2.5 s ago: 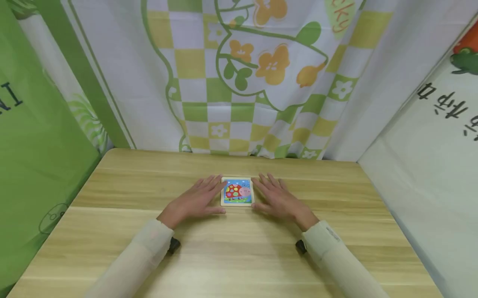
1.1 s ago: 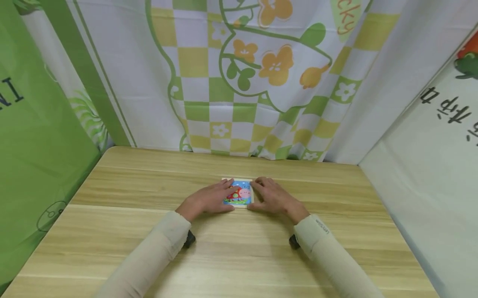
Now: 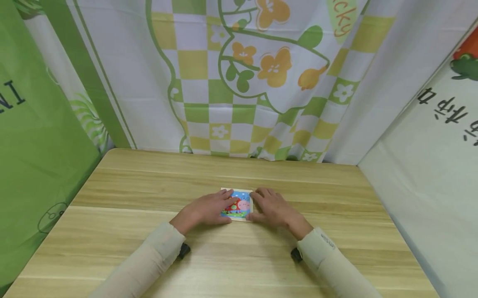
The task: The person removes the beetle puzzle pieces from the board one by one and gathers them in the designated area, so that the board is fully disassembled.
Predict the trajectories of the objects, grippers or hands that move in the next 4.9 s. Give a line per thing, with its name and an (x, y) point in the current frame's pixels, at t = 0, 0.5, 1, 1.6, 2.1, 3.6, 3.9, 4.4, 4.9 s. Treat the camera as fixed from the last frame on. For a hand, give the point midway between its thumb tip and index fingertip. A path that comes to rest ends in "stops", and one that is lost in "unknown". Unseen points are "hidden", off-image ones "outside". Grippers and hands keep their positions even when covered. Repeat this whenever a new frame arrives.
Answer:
blue corner puzzle piece: (246, 196) (246, 196) (246, 196) (246, 196) (244, 196) (244, 195) (244, 194) (252, 192) (274, 192)
right hand: (252, 203) (251, 201) (250, 202) (250, 202) (250, 203) (253, 190) (253, 190) (260, 187) (280, 186)

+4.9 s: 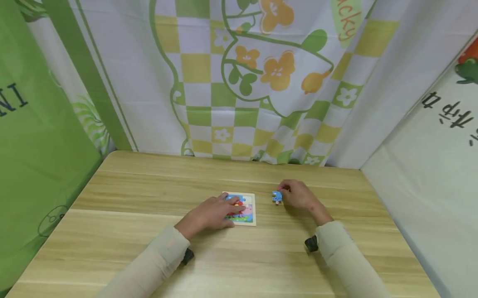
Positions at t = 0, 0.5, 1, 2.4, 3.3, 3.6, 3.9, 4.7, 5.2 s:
blue corner puzzle piece: (277, 197) (294, 196) (303, 196) (308, 195) stops
right hand: (283, 190) (299, 189) (308, 190) (312, 189) (307, 189) (289, 189) (269, 194) (248, 202) (248, 202)

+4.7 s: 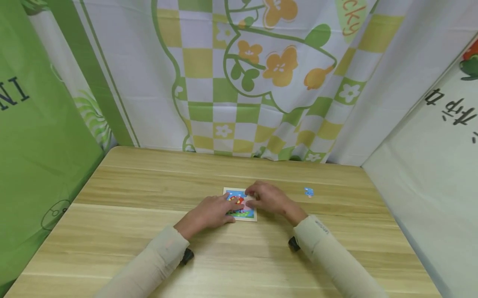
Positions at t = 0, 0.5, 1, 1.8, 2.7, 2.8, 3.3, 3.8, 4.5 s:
blue and red puzzle piece: (240, 194) (240, 194) (240, 194) (239, 194) (239, 193) (239, 193) (249, 190) (267, 189) (282, 188)
right hand: (249, 198) (249, 198) (250, 195) (248, 192) (249, 191) (248, 190) (258, 187) (275, 184) (290, 183)

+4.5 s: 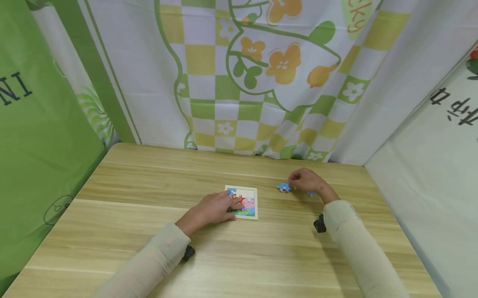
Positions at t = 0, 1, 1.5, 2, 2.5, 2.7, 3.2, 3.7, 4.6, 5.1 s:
right hand: (292, 182) (292, 183) (292, 184) (292, 183) (275, 183) (263, 186) (245, 193) (242, 194) stops

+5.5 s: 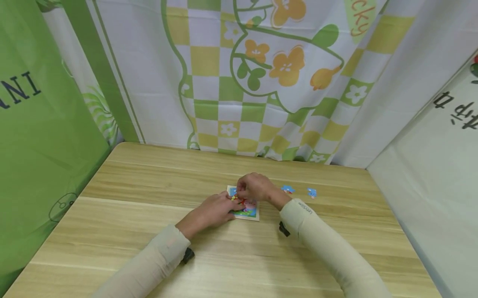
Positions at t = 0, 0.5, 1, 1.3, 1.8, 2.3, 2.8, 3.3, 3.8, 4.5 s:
blue puzzle piece with yellow tab: (234, 192) (247, 185) (264, 185) (268, 187) stops
right hand: (241, 194) (255, 187) (272, 187) (275, 189) (276, 191) (276, 190) (265, 196) (258, 204) stops

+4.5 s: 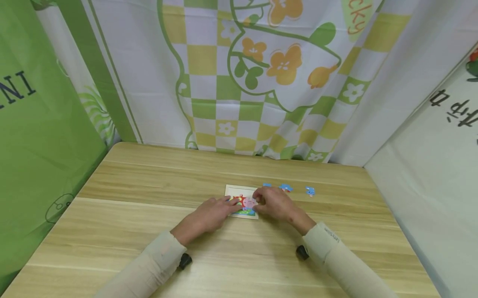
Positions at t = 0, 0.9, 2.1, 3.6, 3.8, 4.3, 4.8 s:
pink puzzle piece: (250, 203) (251, 203) (251, 203) (252, 199) (257, 198) (278, 200) (303, 202)
right hand: (256, 203) (258, 198) (259, 198) (261, 193) (265, 194) (287, 196) (309, 197)

